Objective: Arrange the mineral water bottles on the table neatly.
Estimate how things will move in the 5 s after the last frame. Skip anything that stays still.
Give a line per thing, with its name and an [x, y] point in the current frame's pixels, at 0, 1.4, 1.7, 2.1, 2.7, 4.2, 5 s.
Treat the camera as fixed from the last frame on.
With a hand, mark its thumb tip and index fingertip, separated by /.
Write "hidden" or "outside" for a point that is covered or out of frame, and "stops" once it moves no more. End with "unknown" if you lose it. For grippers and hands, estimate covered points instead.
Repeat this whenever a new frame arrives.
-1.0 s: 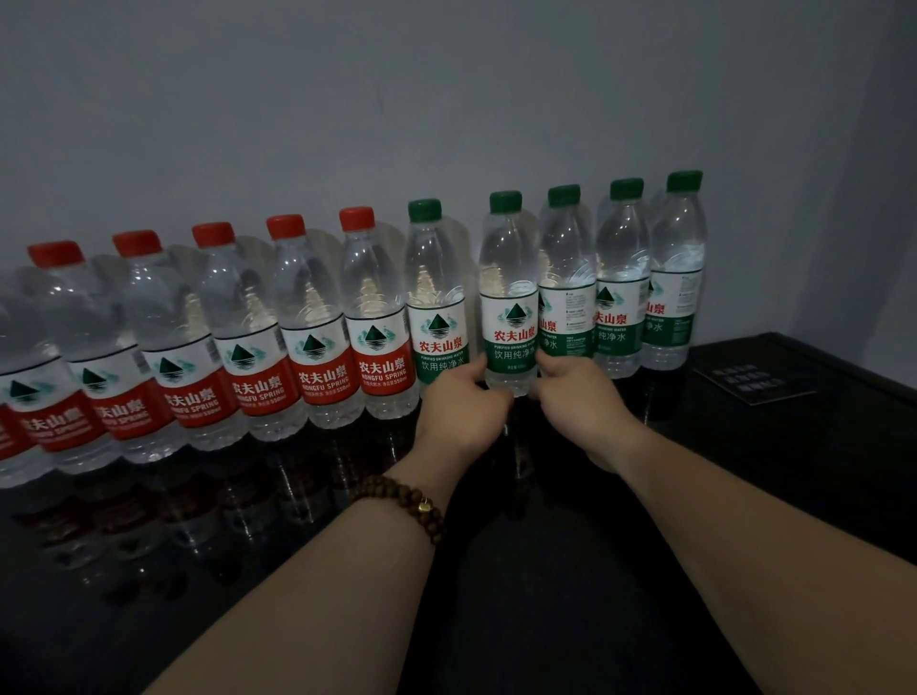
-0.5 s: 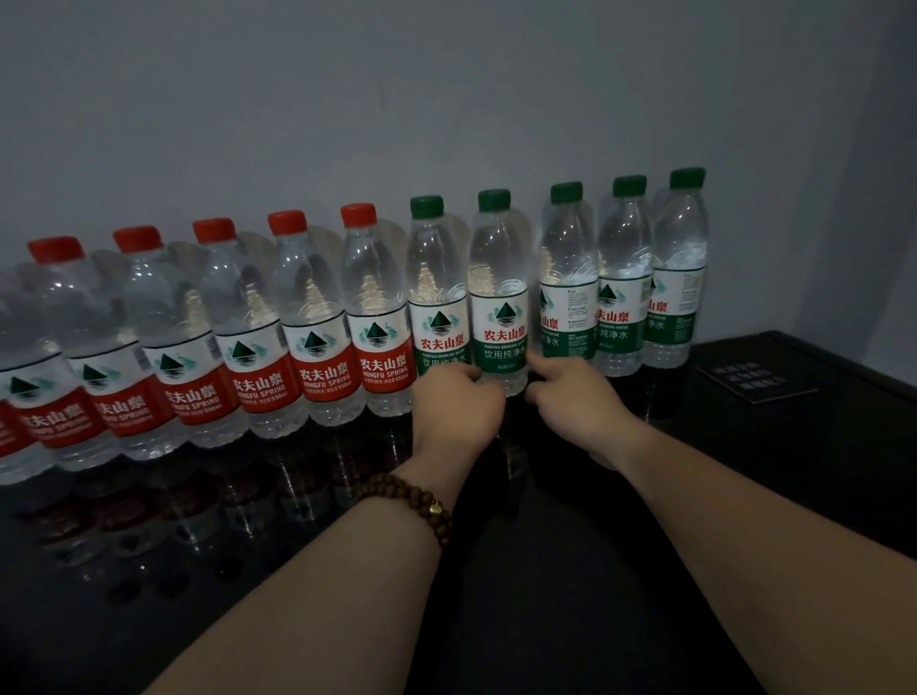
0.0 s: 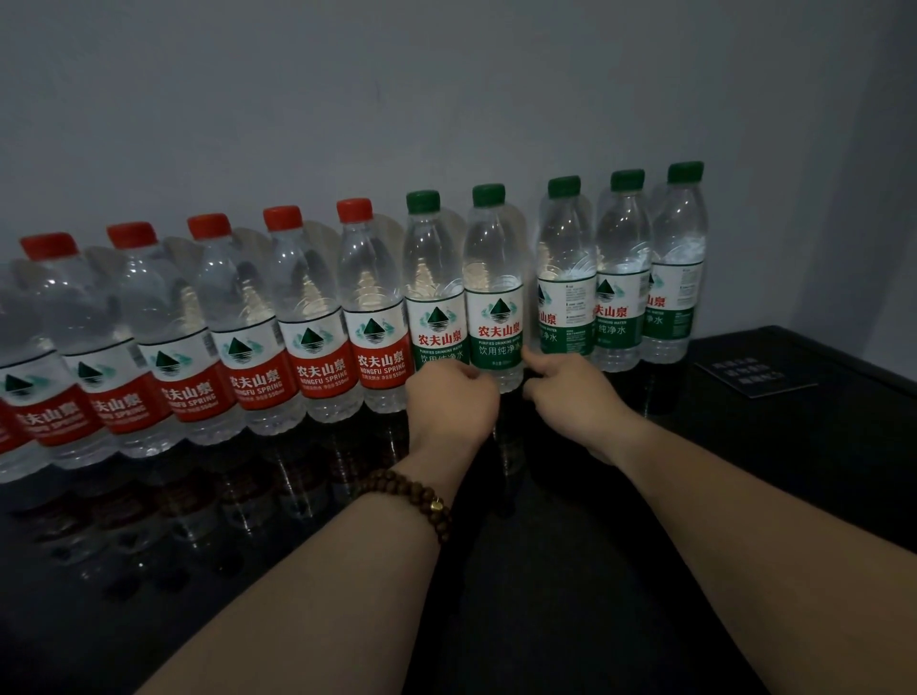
left hand: [476, 378]/[486, 396] [525, 402]/[527, 349] [533, 408]/[538, 344] [555, 402]/[548, 376] [557, 396]/[548, 342] [559, 384]/[556, 360] [584, 397]/[582, 343]
right hand: [526, 385]/[517, 338] [541, 364]/[541, 338] [571, 371]/[550, 332] [595, 357]/[570, 336] [592, 362]/[569, 338] [650, 344]/[642, 320] [600, 334]/[609, 324]

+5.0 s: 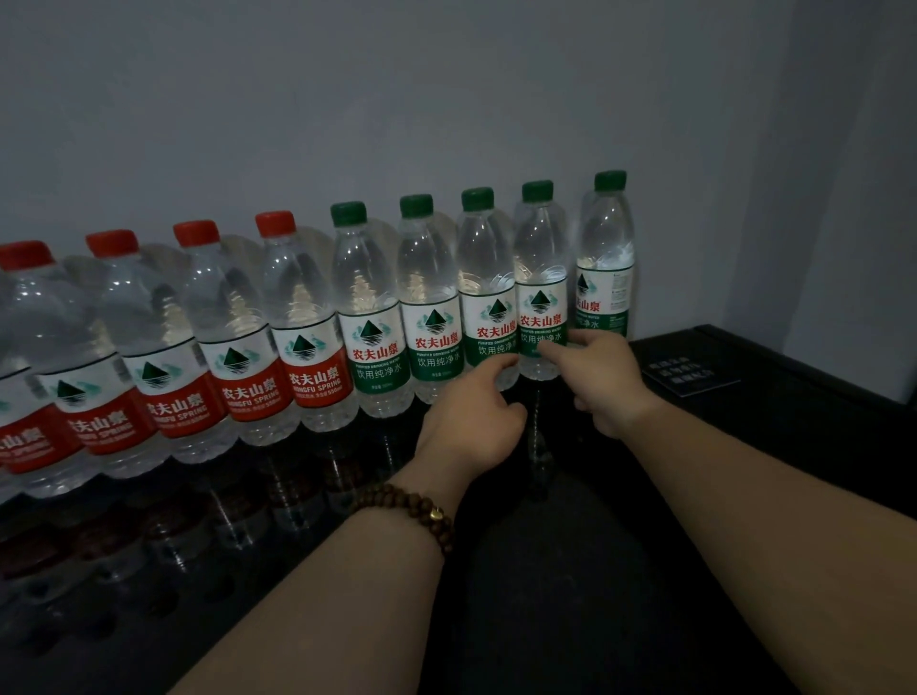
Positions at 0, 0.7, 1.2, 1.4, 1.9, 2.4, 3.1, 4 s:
left hand: [520, 406]/[518, 351] [520, 413]/[515, 348] [518, 413]/[512, 348] [519, 415]/[514, 349] [528, 419]/[526, 350] [528, 417]/[523, 348] [527, 417]/[519, 347] [472, 358]/[470, 360]
right hand: [537, 341]/[545, 331] [527, 352]/[541, 325] [535, 350]/[557, 320] [537, 351]/[558, 333] [588, 329]/[606, 317] [567, 343]/[594, 319] [562, 338]/[583, 317] [559, 348]/[578, 380]

